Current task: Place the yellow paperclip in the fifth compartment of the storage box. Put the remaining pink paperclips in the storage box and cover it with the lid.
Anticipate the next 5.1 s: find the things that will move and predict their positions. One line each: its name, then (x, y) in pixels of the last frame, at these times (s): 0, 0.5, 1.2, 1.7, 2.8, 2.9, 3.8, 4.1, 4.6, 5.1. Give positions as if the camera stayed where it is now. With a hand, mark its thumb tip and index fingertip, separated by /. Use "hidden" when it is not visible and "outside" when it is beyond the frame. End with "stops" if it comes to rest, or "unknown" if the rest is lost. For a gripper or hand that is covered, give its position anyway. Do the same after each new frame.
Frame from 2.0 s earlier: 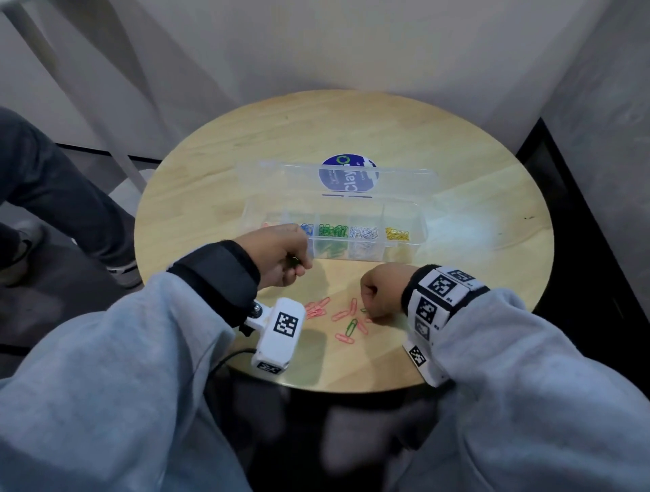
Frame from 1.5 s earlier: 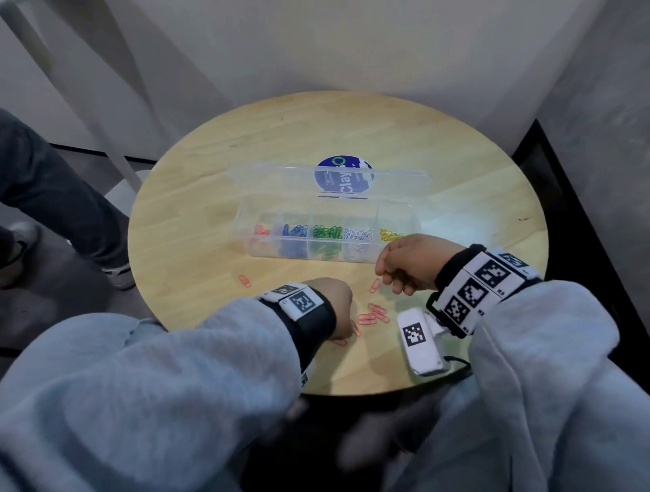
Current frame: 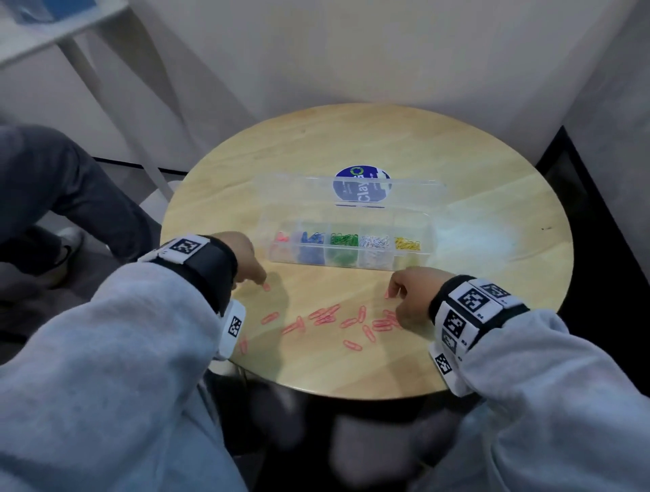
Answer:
pink paperclip: (270, 318) (270, 318) (270, 318) (282, 308) hidden hidden hidden hidden hidden hidden
left hand: (263, 279)/(247, 281) (249, 341)/(236, 339) (275, 316)/(280, 288) (278, 311)/(273, 301) (280, 270)/(284, 271) (284, 256)/(286, 255) (294, 329)/(284, 318) (298, 317)/(296, 316) (290, 264)/(300, 257) (298, 313)/(295, 310)
right hand: (401, 310)/(388, 297) (395, 319)/(383, 290) (399, 320)/(393, 311) (401, 318)/(391, 314) (393, 286)/(390, 277) (397, 279)/(391, 272) (384, 295)/(369, 289) (382, 297)/(375, 300) (397, 294)/(384, 284) (381, 303)/(384, 304)

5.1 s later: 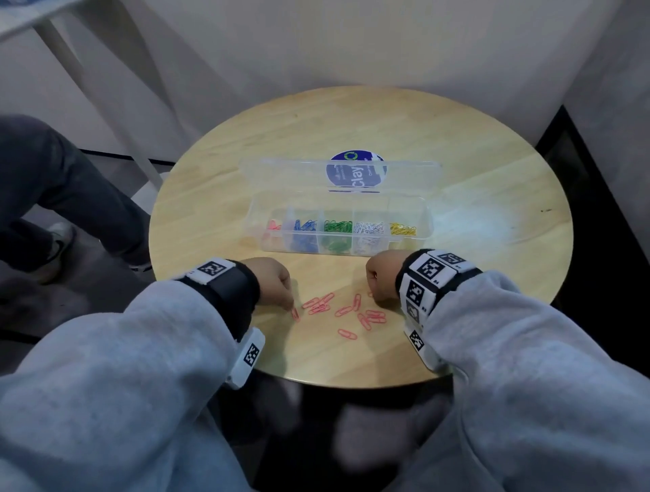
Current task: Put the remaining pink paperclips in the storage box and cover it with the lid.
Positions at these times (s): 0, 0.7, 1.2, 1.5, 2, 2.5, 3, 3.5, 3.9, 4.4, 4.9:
bunch of pink paperclips: hidden hidden (270, 262) hidden hidden hidden (297, 266) (302, 269) (306, 272) (311, 274) (316, 278)
small bunch of pink paperclips: hidden (397, 244) hidden hidden hidden (374, 282) (374, 260) hidden hidden hidden (380, 267)
left hand: (291, 303)/(288, 300) (302, 294)/(302, 295) (273, 253)/(270, 251) (291, 266)/(308, 270) (323, 313)/(310, 307) (320, 294)/(311, 301) (301, 260)/(299, 249) (325, 295)/(315, 285) (329, 301)/(319, 297) (326, 272)/(318, 261) (342, 262)/(341, 258)
right hand: (376, 291)/(379, 292) (398, 252)/(384, 244) (380, 276)/(395, 281) (374, 310)/(375, 298) (383, 316)/(383, 323) (373, 290)/(381, 287) (371, 266)/(356, 259) (369, 295)/(375, 288) (368, 308)/(356, 301) (366, 298)/(375, 306) (369, 262)/(372, 259)

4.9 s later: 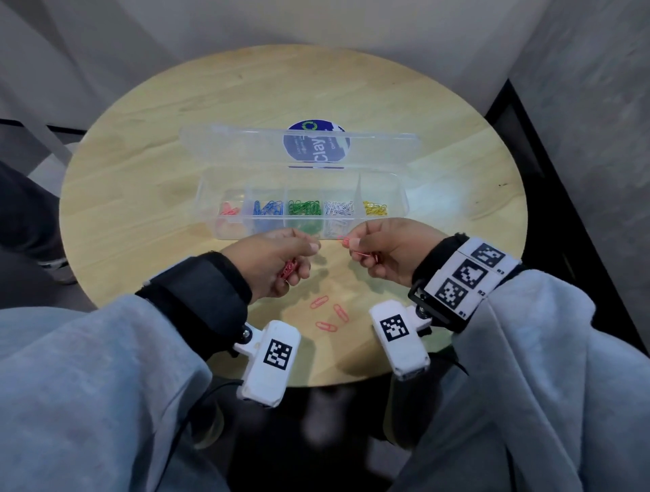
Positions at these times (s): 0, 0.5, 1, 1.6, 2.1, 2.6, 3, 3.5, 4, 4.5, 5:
clear plastic storage box with lid: (304, 199) (304, 199) (304, 199) (304, 199) (304, 199) (304, 199) (304, 199) (304, 199) (304, 199) (304, 199) (297, 225)
pink paperclip: (319, 301) (319, 301) (319, 301) (330, 309) hidden hidden hidden hidden hidden hidden hidden
bunch of pink paperclips: (289, 269) hidden hidden hidden hidden (262, 242) (221, 235) (194, 205) (201, 180) (231, 206) (222, 237)
left hand: (317, 249)/(316, 245) (332, 329)/(316, 295) (337, 320)/(321, 299) (330, 310)/(322, 306) (318, 281)/(310, 274) (259, 239)/(254, 231) (245, 217)/(226, 218) (197, 184)/(213, 180) (174, 134)/(210, 154) (214, 213)/(209, 198) (197, 260)/(211, 201)
right hand: (347, 247)/(352, 245) (355, 234)/(363, 240) (343, 270)/(371, 259) (345, 300)/(361, 287) (333, 282)/(359, 285) (349, 272)/(367, 275) (337, 324)/(360, 315) (338, 330)/(357, 320) (333, 289)/(340, 287) (338, 267)/(338, 266) (294, 241)/(302, 235)

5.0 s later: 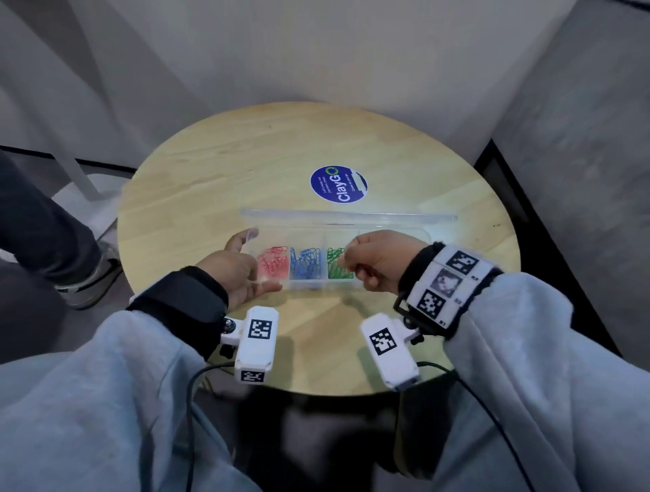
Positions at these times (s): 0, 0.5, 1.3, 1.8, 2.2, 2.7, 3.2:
clear plastic storage box with lid: (335, 254) (355, 251) (331, 241) (335, 234) (332, 249) stops
bunch of pink paperclips: (272, 262) (283, 271) (268, 248) (273, 240) (269, 260) (264, 267) hidden
left hand: (253, 281)/(263, 231) (266, 284)/(281, 232) (249, 266)/(255, 214) (252, 253)/(258, 207) (264, 216)/(266, 222) (272, 234)/(251, 210) (294, 264)/(276, 213)
right hand: (342, 266)/(354, 260) (289, 249)/(274, 238) (432, 206)/(423, 211) (436, 200)/(437, 202) (408, 234)/(431, 220) (395, 246)/(410, 220) (381, 264)/(381, 222)

